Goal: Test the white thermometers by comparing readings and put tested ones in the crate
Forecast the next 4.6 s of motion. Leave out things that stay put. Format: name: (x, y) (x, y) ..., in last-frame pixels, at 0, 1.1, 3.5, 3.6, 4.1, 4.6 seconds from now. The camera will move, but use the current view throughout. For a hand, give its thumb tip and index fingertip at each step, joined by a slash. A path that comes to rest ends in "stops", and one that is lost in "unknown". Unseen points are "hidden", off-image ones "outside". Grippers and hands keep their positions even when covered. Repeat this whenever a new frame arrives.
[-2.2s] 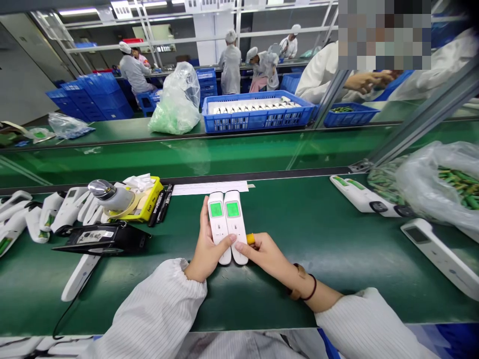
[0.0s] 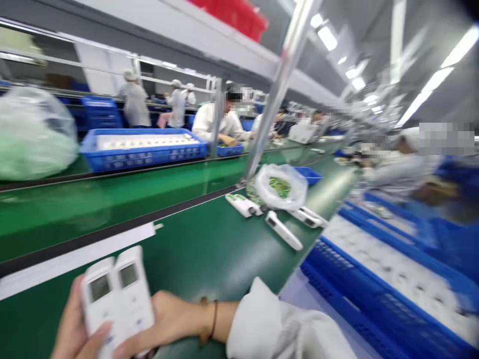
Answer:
white infrared thermometer: (135, 297) (131, 292) (133, 181) stops
white infrared thermometer: (239, 205) (239, 205) hidden hidden hidden (121, 301)
white infrared thermometer: hidden hidden (220, 165) (220, 165) (212, 166) (197, 192)
right hand: outside/(121, 344) (117, 349)/(124, 322) (180, 196)/(181, 193) (207, 177)/(206, 174) (215, 168)/(220, 168) (196, 183)/(201, 185)

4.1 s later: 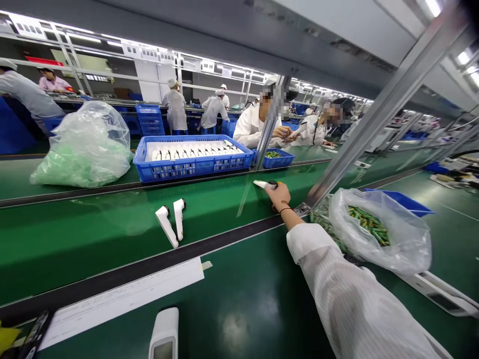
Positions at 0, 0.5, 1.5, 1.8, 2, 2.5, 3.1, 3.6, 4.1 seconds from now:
white infrared thermometer: (264, 185) (283, 255) outside outside outside outside outside outside outside
right hand: (266, 187)/(271, 186) (272, 232)/(271, 228) outside outside outside outside outside outside outside

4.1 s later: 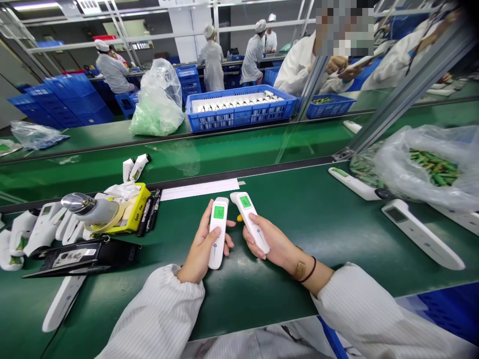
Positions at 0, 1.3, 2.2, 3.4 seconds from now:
white infrared thermometer: (218, 232) (205, 231) (212, 231) (215, 229)
white infrared thermometer: (251, 221) (224, 228) (232, 228) (235, 230)
left hand: (221, 223)/(211, 201) (225, 231)/(196, 201) (231, 235)/(203, 202) (217, 228)/(203, 202)
right hand: (247, 212)/(242, 222) (225, 250)/(233, 257) (216, 260)/(217, 256) (222, 252)/(221, 252)

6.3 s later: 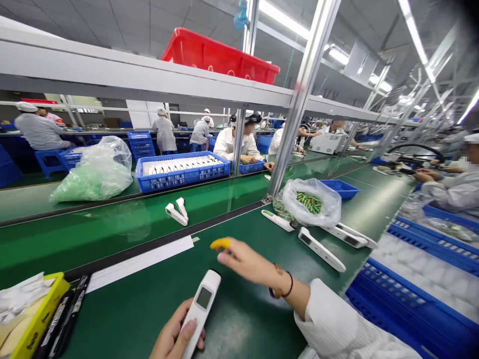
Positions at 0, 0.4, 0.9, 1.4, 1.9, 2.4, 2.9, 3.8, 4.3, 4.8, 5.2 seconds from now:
white infrared thermometer: (199, 311) (178, 317) (175, 315) (171, 310) (168, 308) (172, 306) (171, 306) (175, 307) (157, 308) (154, 311) (153, 313)
white infrared thermometer: (278, 220) (277, 220) (267, 232) (208, 274) (210, 281) (205, 281) (196, 291) (198, 287) (180, 297) (178, 299) (176, 302)
left hand: (193, 311)/(198, 300) (183, 305)/(183, 296) (180, 301)/(182, 290) (174, 298)/(163, 272) (170, 295)/(158, 272) (180, 303)/(161, 271) (180, 309)/(158, 273) (181, 311)/(159, 273) (177, 307)/(137, 278) stops
right hand: (221, 251)/(216, 247) (283, 228)/(286, 226) (264, 212)/(261, 220) (206, 261)/(203, 269) (202, 270)/(204, 276) (196, 287)/(198, 282) (194, 299)/(186, 292) (196, 295)/(191, 287) (183, 319)/(184, 327) (177, 336)/(180, 336) (176, 335)/(176, 340)

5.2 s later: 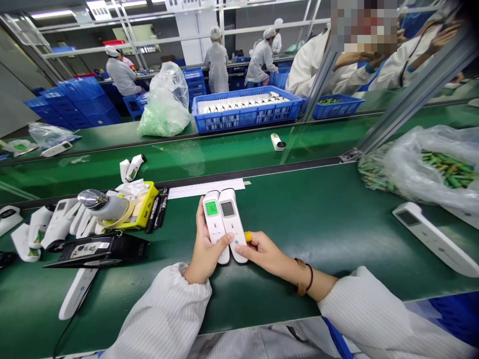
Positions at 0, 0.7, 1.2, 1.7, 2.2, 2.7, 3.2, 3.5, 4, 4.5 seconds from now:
white infrared thermometer: (216, 226) (225, 225) (230, 223) (228, 226) (228, 225) (222, 222) (233, 151) (227, 151) stops
white infrared thermometer: (233, 225) (241, 225) (252, 220) (246, 225) (247, 225) (241, 223) (242, 144) (236, 147) stops
white infrared thermometer: (278, 142) (278, 142) (278, 142) (278, 142) (278, 142) (278, 142) (278, 142) (278, 142) (184, 149) (250, 244)
left hand: (233, 231)/(203, 198) (240, 234)/(210, 200) (230, 225)/(209, 199) (229, 226)/(209, 200) (228, 225)/(207, 199) (223, 222)/(205, 201) (235, 227)/(239, 210) (233, 223)/(242, 212) (200, 201)/(221, 200) (247, 231)/(252, 231)
right hand: (233, 248)/(230, 250) (223, 258)/(227, 258) (231, 249)/(226, 241) (228, 250)/(227, 248) (234, 238)/(233, 241) (239, 235)/(229, 232) (247, 162)/(247, 159) (222, 156)/(220, 151) (209, 139)/(205, 138) (318, 205)/(316, 199)

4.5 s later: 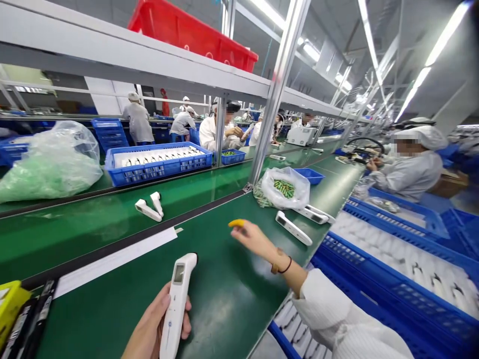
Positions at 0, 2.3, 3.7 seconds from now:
white infrared thermometer: (177, 302) (155, 296) hidden
left hand: (175, 288)/(185, 284) (163, 284)/(164, 277) unknown
right hand: (234, 232)/(232, 228) (273, 217)/(261, 205) (237, 184)/(239, 181)

